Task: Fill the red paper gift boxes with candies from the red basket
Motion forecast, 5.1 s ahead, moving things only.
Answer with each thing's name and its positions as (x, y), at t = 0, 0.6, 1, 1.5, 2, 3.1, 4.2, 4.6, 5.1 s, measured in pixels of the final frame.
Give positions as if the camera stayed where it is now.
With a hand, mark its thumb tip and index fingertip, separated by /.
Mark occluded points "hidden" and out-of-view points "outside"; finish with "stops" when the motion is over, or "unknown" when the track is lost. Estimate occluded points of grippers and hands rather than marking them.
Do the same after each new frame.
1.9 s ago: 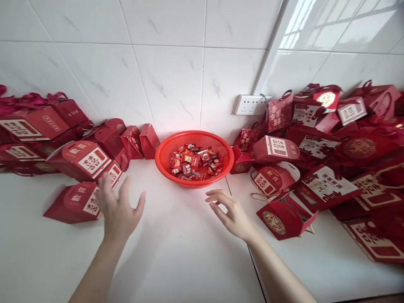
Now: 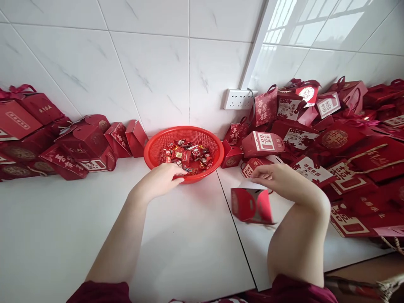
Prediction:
red paper gift box with white interior and rope handles: (252, 205) (173, 184) (164, 163) (157, 166) (164, 178) (184, 156) (193, 172) (188, 179) (198, 216)
left hand: (184, 177)/(190, 175) (170, 167)/(168, 180) (154, 154)/(155, 165) (145, 150)/(138, 169) (157, 161)/(156, 171) (170, 156)/(161, 149) (184, 174)/(170, 182) (172, 179)/(157, 180) (193, 195)/(186, 197)
right hand: (253, 178)/(254, 183) (187, 173)/(192, 145) (190, 164)/(189, 153) (192, 160)/(204, 160) (184, 170)/(201, 179) (210, 154)/(217, 175) (209, 162)/(218, 183) (204, 171)/(222, 191) (204, 201)/(200, 200)

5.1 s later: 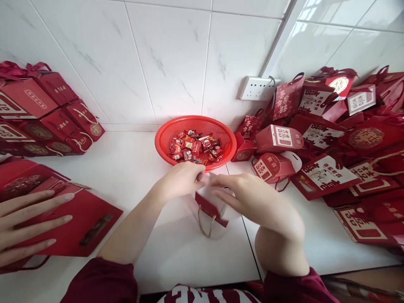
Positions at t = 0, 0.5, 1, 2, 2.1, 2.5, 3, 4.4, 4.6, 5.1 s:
red paper gift box with white interior and rope handles: (212, 205) (230, 205) (232, 199) (230, 195) (231, 196) (205, 203) (187, 200) stops
red candy packet with white label: hidden hidden hidden hidden hidden hidden hidden (202, 146) (202, 144) (193, 147)
left hand: (205, 184)/(198, 185) (223, 188)/(224, 194) (220, 185)/(226, 186) (224, 203)/(218, 205) (219, 199)/(215, 204) (202, 183)/(210, 190) (167, 170)/(160, 174) (172, 152)/(170, 161) (181, 146)/(181, 149) (193, 144)/(193, 152)
right hand: (218, 190)/(213, 189) (222, 207)/(220, 186) (247, 188)/(237, 187) (235, 179)/(233, 176) (234, 178)/(235, 183) (223, 193)/(227, 202) (221, 183)/(219, 183) (207, 141)/(205, 143) (209, 140)/(205, 141) (200, 143)/(197, 147)

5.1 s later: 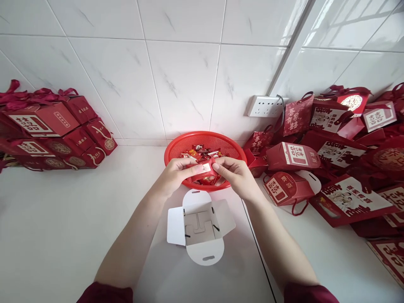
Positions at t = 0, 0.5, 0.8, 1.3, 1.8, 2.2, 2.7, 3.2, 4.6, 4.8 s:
red candy packet with white label: (206, 167) (205, 168) (212, 169) (208, 173) (205, 159) (200, 169) (205, 161) (211, 164) (199, 229) (199, 229)
left hand: (206, 166)/(206, 173) (201, 162)/(206, 168) (207, 164)/(212, 174) (205, 168)/(207, 175) (203, 159)/(205, 163) (208, 175)/(207, 175) (199, 160)/(201, 160) (197, 160)/(199, 160) (196, 185)/(191, 191) (196, 185)/(191, 191)
right hand: (214, 165)/(209, 167) (216, 165)/(212, 165) (211, 179)/(209, 164) (210, 179)/(205, 166) (204, 177)/(204, 155) (211, 170)/(209, 154) (216, 167)/(220, 164) (223, 167)/(223, 160) (198, 172)/(201, 168) (207, 170)/(203, 163)

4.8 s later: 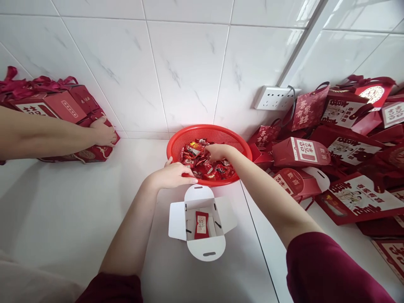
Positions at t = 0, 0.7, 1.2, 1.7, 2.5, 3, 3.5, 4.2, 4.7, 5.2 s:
red snack packet with round white logo and white ends: hidden (209, 165) (208, 153) (211, 153) (209, 167) (206, 173) (205, 176) (206, 174) (210, 156) (210, 155)
left hand: (198, 179)/(193, 186) (207, 166)/(207, 169) (205, 151)/(212, 153) (204, 150)/(210, 150) (212, 175)/(211, 171) (206, 177)/(211, 169) (213, 183)/(214, 173) (210, 181)/(213, 176) (204, 157)/(210, 155) (208, 162)/(214, 156)
right hand: (210, 164)/(206, 157) (220, 166)/(213, 153) (225, 152)/(222, 141) (217, 163)/(214, 163) (219, 176)/(218, 176) (225, 173)/(219, 175) (224, 176)/(218, 176) (221, 179)/(216, 175) (226, 170)/(219, 169) (227, 164)/(230, 158)

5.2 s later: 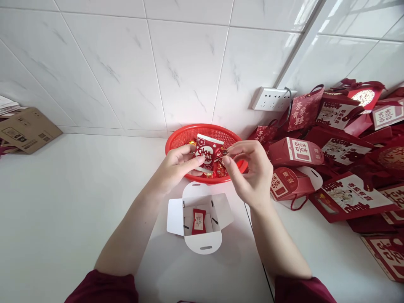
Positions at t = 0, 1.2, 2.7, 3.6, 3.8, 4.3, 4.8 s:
red snack packet with round white logo and white ends: (208, 153) (203, 202) (203, 218) stops
left hand: (206, 159)/(211, 154) (183, 162)/(188, 160) (186, 175)/(188, 173) stops
right hand: (224, 161)/(227, 155) (211, 193)/(201, 192) (224, 168)/(212, 171) (222, 171)/(215, 168) (224, 172)/(215, 165) (219, 170)/(216, 174) (209, 165)/(213, 174)

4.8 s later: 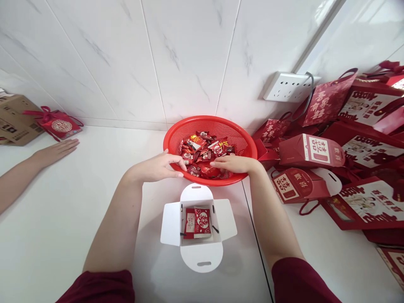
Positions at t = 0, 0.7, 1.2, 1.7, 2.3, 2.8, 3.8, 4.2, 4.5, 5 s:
slim red candy packet with white circles: hidden hidden hidden (216, 163) (216, 174) (219, 184) (216, 160) hidden hidden hidden
left hand: (185, 175)/(185, 174) (184, 175)/(184, 174) (185, 176)/(187, 172) (191, 171)/(195, 170) (210, 173)/(219, 164) (228, 194)/(229, 184) (191, 180)/(186, 165) stops
right hand: (210, 164)/(215, 173) (214, 171)/(209, 172) (218, 175)/(209, 172) (219, 166)/(207, 157) (228, 181)/(217, 154) (228, 192)/(216, 168) (217, 159)/(214, 162) (210, 175)/(210, 167) (206, 175)/(202, 170) (217, 173)/(204, 162)

